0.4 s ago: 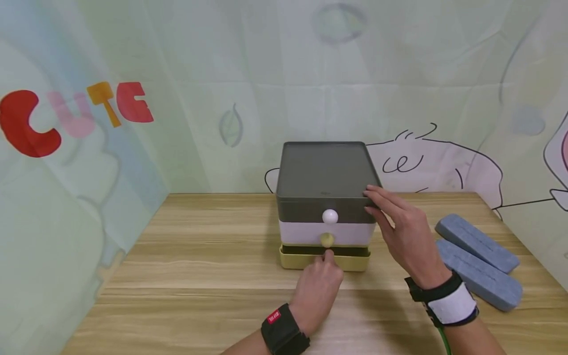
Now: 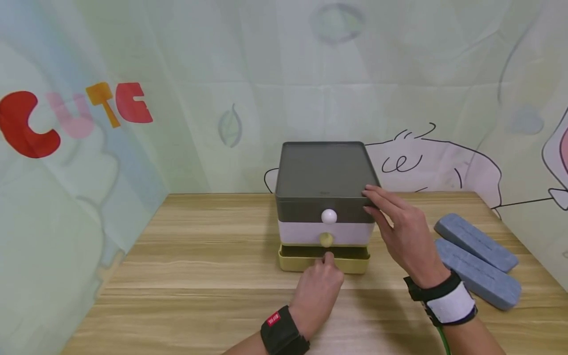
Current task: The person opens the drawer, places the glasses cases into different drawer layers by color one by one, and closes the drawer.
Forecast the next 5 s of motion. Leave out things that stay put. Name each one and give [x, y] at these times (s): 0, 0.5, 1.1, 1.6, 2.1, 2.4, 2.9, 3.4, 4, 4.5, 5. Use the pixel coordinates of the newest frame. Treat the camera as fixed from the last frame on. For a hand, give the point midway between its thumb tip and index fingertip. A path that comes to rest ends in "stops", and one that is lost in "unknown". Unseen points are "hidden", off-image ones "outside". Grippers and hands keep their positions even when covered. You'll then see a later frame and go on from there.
yellow plastic drawer: [324, 254] [325, 256] [324, 259] [325, 260] [325, 263] [325, 265] [326, 268] [327, 271] [327, 274] stops
left hand: [316, 270] [317, 275] [317, 284] [318, 283] [318, 290] [320, 295] [322, 297] [324, 305] [324, 308] [327, 310] [328, 315]

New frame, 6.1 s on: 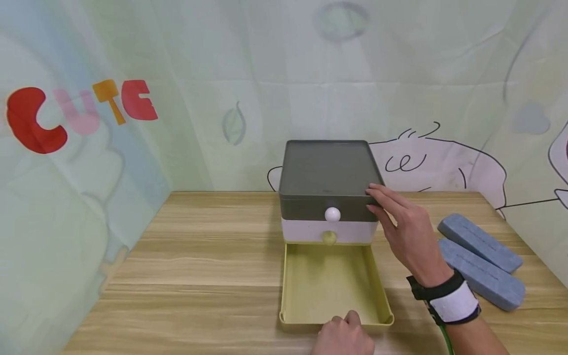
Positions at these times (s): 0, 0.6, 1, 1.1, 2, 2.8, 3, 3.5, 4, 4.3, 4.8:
blue glasses case: [482, 275] [482, 275] [482, 275] [482, 275] [482, 275] [482, 275] [482, 275] [482, 275] [471, 273] stops
right hand: [357, 201] [357, 201] [366, 202] [370, 203] [413, 234] [442, 255] [449, 262] [461, 269] [458, 270] [455, 268] [453, 269]

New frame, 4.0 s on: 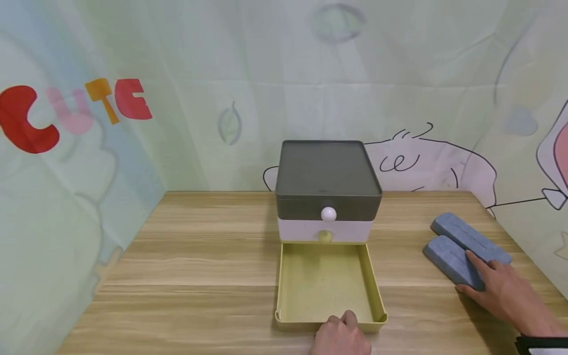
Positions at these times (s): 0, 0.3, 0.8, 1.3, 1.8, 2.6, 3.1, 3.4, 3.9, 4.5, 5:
blue glasses case: [464, 270] [463, 270] [462, 270] [462, 267] [460, 264] [444, 259] [429, 260] [419, 262] [401, 263] [376, 266] [363, 266]
right hand: [451, 268] [448, 266] [446, 267] [447, 262] [446, 259] [430, 258] [418, 261] [409, 265] [396, 264] [378, 269] [361, 272]

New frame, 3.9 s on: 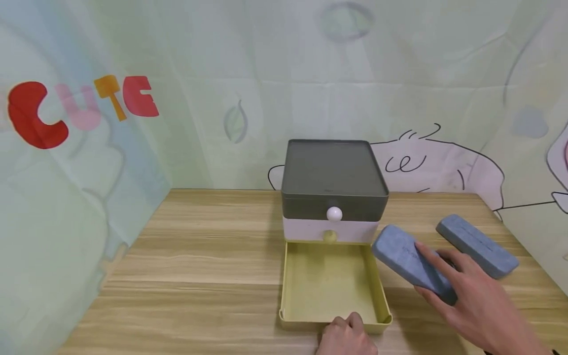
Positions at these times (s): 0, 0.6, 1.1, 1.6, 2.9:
blue glasses case: [417, 265] [396, 268] [379, 270] [368, 272] [335, 274]
right hand: [401, 265] [383, 270] [366, 272] [355, 274] [324, 276]

